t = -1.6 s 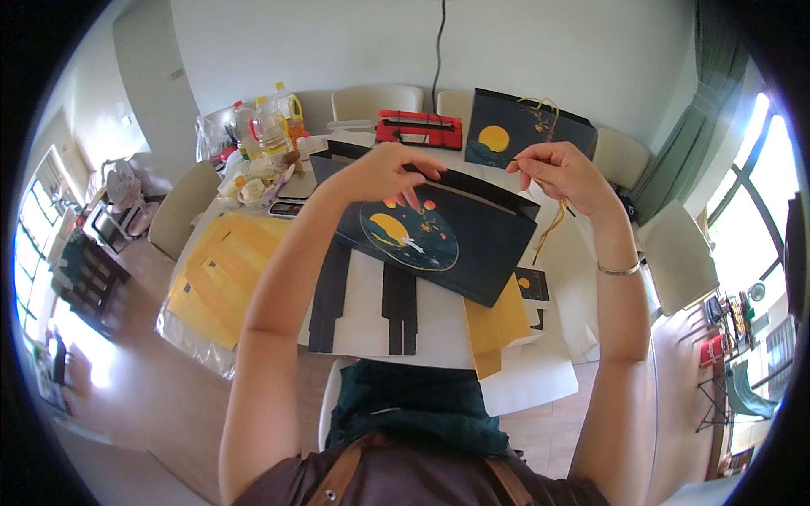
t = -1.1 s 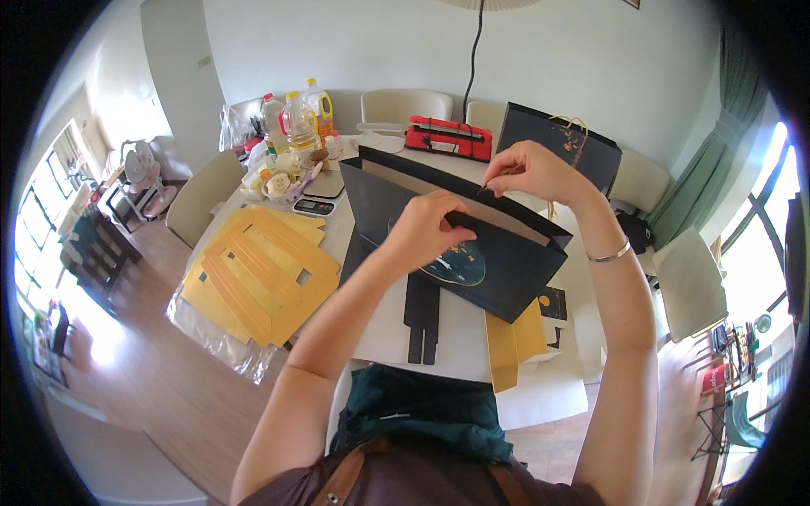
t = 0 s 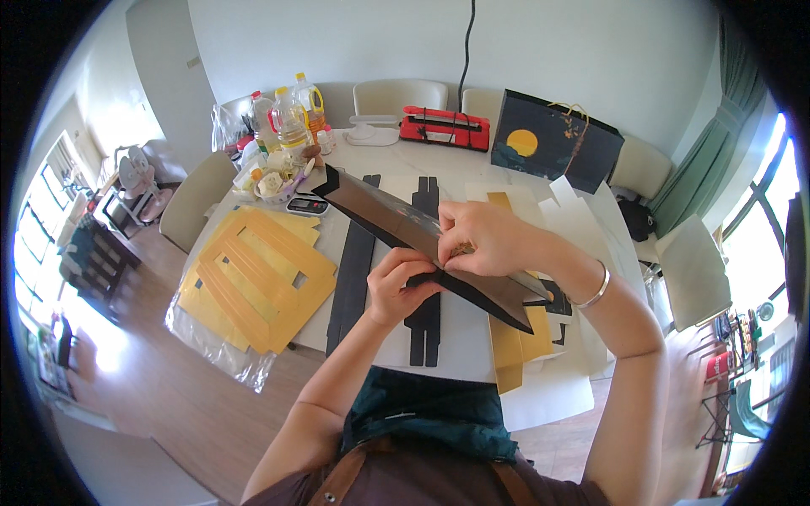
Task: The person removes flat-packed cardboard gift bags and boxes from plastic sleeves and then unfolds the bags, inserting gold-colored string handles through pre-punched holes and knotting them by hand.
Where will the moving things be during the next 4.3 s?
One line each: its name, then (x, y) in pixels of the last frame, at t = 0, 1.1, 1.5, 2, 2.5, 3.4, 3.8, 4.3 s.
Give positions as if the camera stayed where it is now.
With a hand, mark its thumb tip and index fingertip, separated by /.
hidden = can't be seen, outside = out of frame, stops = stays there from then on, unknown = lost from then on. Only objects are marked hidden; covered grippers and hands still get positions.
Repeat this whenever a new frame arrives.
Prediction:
dark blue gift bag with moon and rabbit print: (428, 247) (421, 245) (418, 242) (440, 217) (477, 223) (479, 262) (469, 263) (470, 265)
gold string handle: (458, 250) hidden hidden hidden (486, 198) (508, 208) (504, 205) (484, 191)
left hand: (448, 286)/(432, 265) (444, 284)/(430, 268) (440, 281)/(432, 270) (455, 236)/(450, 224) (474, 213)/(479, 192) (490, 234)/(489, 207) (490, 246)/(485, 220) (483, 197)/(482, 193)
right hand: (454, 266)/(453, 262) (452, 267)/(454, 267) (447, 276)/(452, 276) (468, 233)/(475, 230) (499, 207)/(499, 200) (499, 219)/(490, 215) (492, 214)/(493, 216) (493, 174)/(497, 175)

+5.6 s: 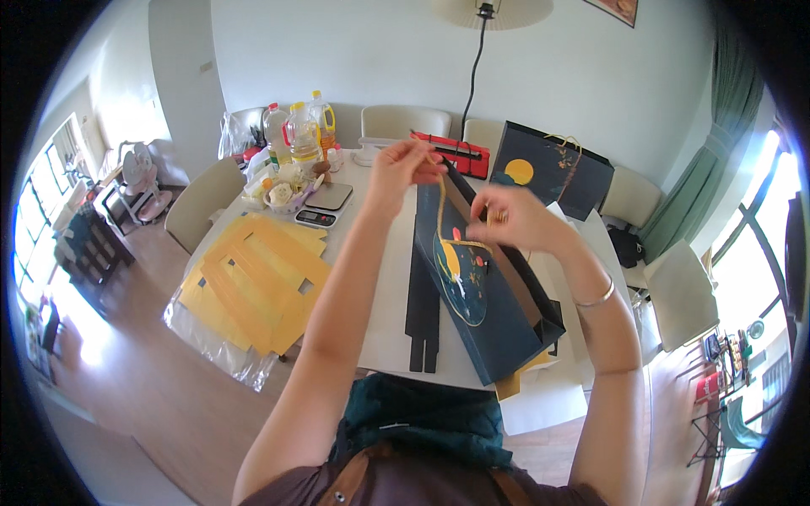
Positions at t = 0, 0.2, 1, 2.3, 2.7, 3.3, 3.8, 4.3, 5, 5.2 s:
dark blue gift bag with moon and rabbit print: (483, 281) (485, 282) (479, 275) (458, 344) (453, 338) (458, 338) (466, 340) (463, 330) (453, 319) (465, 330)
gold string handle: (440, 228) (435, 238) (416, 249) (398, 310) (379, 318) (364, 345) (387, 336) (386, 336) (374, 319) (380, 327)
gold string handle: (497, 216) (492, 164) hidden (467, 268) (468, 286) (465, 289) (463, 292) (460, 282) (421, 239) (470, 291)
left hand: (425, 146)/(431, 148) (454, 167)/(459, 174) (433, 190)/(422, 182) (410, 305)/(416, 295) (409, 301)/(413, 283) (407, 301)/(413, 286) (416, 298)/(420, 292) (411, 292)/(414, 292) (402, 255)/(407, 250) (412, 270)/(412, 271)
right hand: (475, 229)/(482, 217) (466, 167)/(461, 160) (448, 179)/(443, 179) (424, 246)/(421, 244) (416, 267)/(412, 270) (413, 281)/(410, 279) (413, 277)/(405, 276) (422, 264)/(416, 269) (407, 269)/(414, 246) (425, 284)/(426, 270)

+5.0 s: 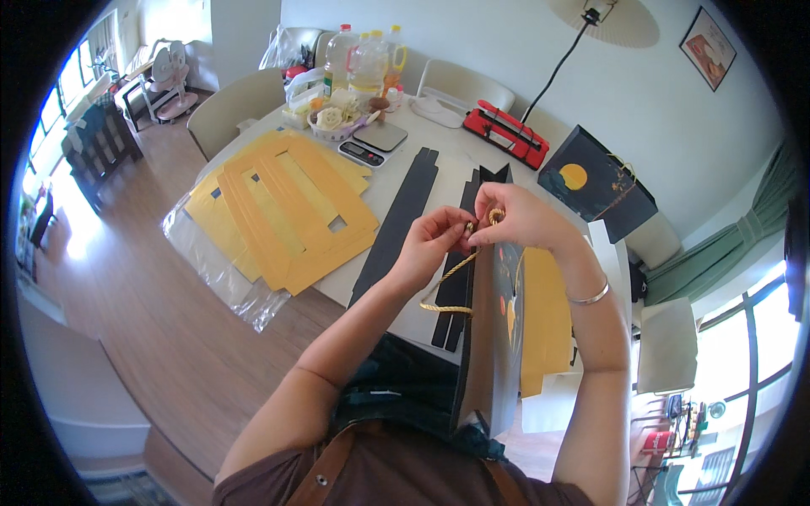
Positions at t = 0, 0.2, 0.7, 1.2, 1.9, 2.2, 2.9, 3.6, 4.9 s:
dark blue gift bag with moon and rabbit print: (491, 304) (496, 318) (511, 331) (507, 317) (496, 316) (495, 314) (490, 295) (492, 291) (517, 263)
gold string handle: (433, 288) (437, 299) (442, 327) (425, 307) (442, 312) (432, 327) (488, 315) stops
gold string handle: (496, 216) (523, 283) hidden hidden (497, 308) (497, 317) (449, 256) (411, 247) (475, 220)
left hand: (464, 224)/(470, 221) (466, 242)/(467, 243) (470, 278)/(478, 278) (461, 264)/(462, 263) (456, 241)/(458, 248) (462, 251)/(452, 251) (460, 253)/(467, 244) (416, 217)/(422, 215) (492, 222)/(491, 219)
right hand: (473, 242)/(484, 221) (479, 262)/(484, 248) (482, 301)/(480, 296) (477, 273)/(474, 270) (501, 255)/(500, 276) (482, 293)/(488, 307) (459, 224)/(454, 220) (436, 261)/(443, 254) (535, 210)/(526, 191)

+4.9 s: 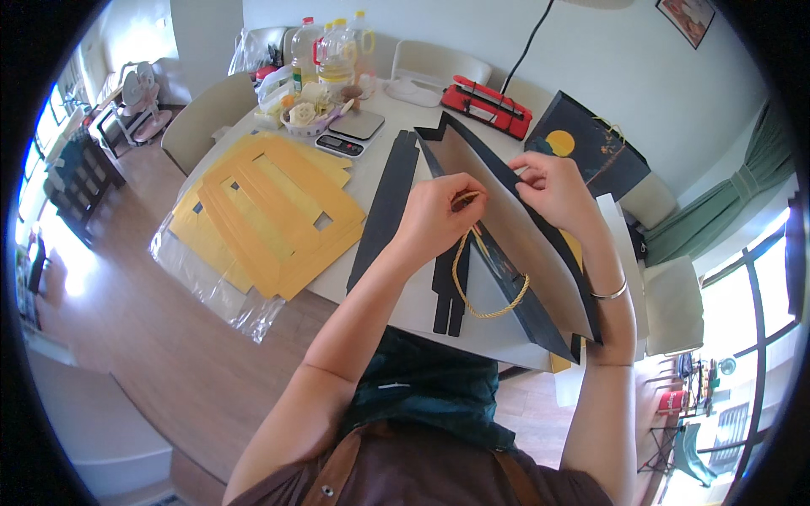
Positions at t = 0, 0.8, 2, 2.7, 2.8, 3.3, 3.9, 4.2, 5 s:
dark blue gift bag with moon and rabbit print: (513, 240) (517, 253) (509, 246) (498, 246) (499, 246) (492, 251) (498, 250) (487, 256) (490, 262)
gold string handle: (463, 200) (426, 240) hidden hidden hidden hidden hidden (465, 179) (466, 186)
left hand: (481, 200)/(480, 197) (487, 203)/(491, 198) (479, 161)/(486, 150) (460, 180)/(459, 174) (460, 183)/(459, 177) (461, 181)/(460, 174) (466, 173)/(467, 156) (463, 180)/(467, 156) (461, 189)/(460, 181)
right hand: (525, 183)/(513, 164) (503, 198)/(498, 193) (510, 182)/(501, 169) (491, 186)/(479, 182) (491, 188)/(481, 184) (490, 193)/(484, 185) (493, 182)/(480, 174) (486, 175)/(478, 178) (487, 196)/(483, 188)

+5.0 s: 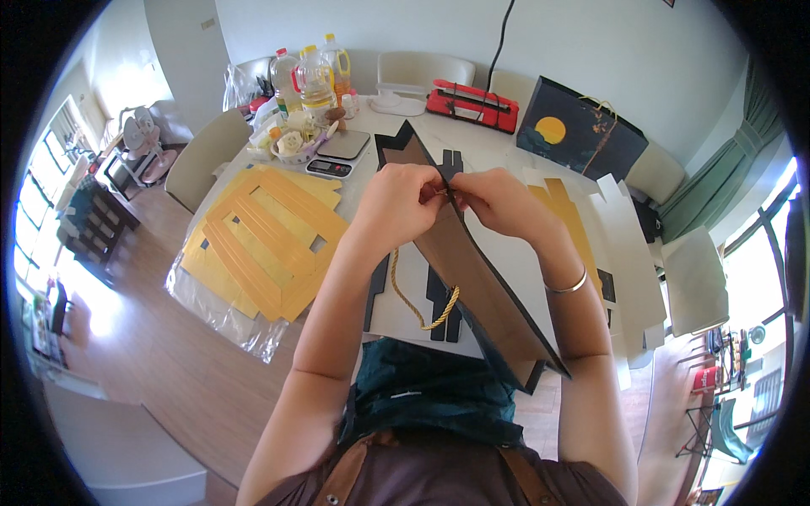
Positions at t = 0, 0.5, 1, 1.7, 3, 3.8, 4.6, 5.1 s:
dark blue gift bag with moon and rabbit print: (471, 266) (464, 272) (457, 278) (474, 269) (473, 220) (486, 224) stops
gold string handle: (439, 192) (438, 195) (376, 264) (389, 210) (423, 199) (407, 183) (427, 167) (416, 167)
left hand: (434, 196)/(433, 188) (431, 198)/(430, 196) (426, 194)/(431, 194) (404, 172)/(415, 173) (366, 171)/(363, 173) (494, 198)/(493, 192) (494, 196)/(490, 189) (488, 204)/(483, 197)
right hand: (463, 198)/(458, 191) (460, 191)/(453, 187) (457, 187)/(457, 186) (458, 243)/(483, 242) (540, 223)/(528, 202) (527, 204)/(512, 194) (513, 203)/(503, 190) (511, 202)/(512, 200)

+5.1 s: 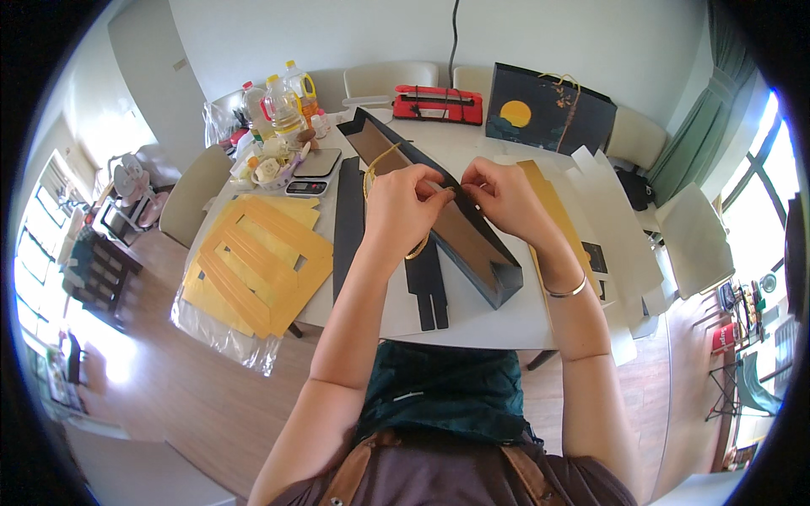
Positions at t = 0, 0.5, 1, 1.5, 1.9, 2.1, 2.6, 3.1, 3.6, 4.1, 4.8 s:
dark blue gift bag with moon and rabbit print: (445, 213) (441, 216) (465, 240) (477, 251) (472, 242) (461, 244) (464, 248) (465, 251) (467, 242) (473, 235) (476, 226)
gold string handle: (415, 253) (415, 253) (415, 253) (415, 253) (415, 253) (415, 253) (415, 253) (415, 253) (424, 242) (428, 245) (419, 181)
gold string handle: (371, 172) (370, 173) (403, 166) (420, 193) (416, 214) (408, 211) (413, 203) (489, 166) (501, 176) (489, 175) (489, 175)
left hand: (445, 194)/(440, 189) (446, 197)/(443, 193) (435, 209)/(440, 203) (435, 229)/(438, 224) (430, 246)/(430, 240) (420, 241)/(422, 232) (406, 213)/(427, 196) (464, 156)/(468, 100) (425, 211)/(402, 179) (412, 228)/(384, 200) (471, 263)/(460, 217)
right hand: (468, 188)/(470, 186) (465, 196)/(462, 193) (466, 206)/(470, 202) (457, 230)/(461, 222) (442, 242)/(445, 237) (445, 238)/(444, 231) (427, 244)/(455, 234) (515, 233)/(487, 182) (515, 163)/(502, 163) (540, 204)/(510, 211) (540, 303)/(547, 273)

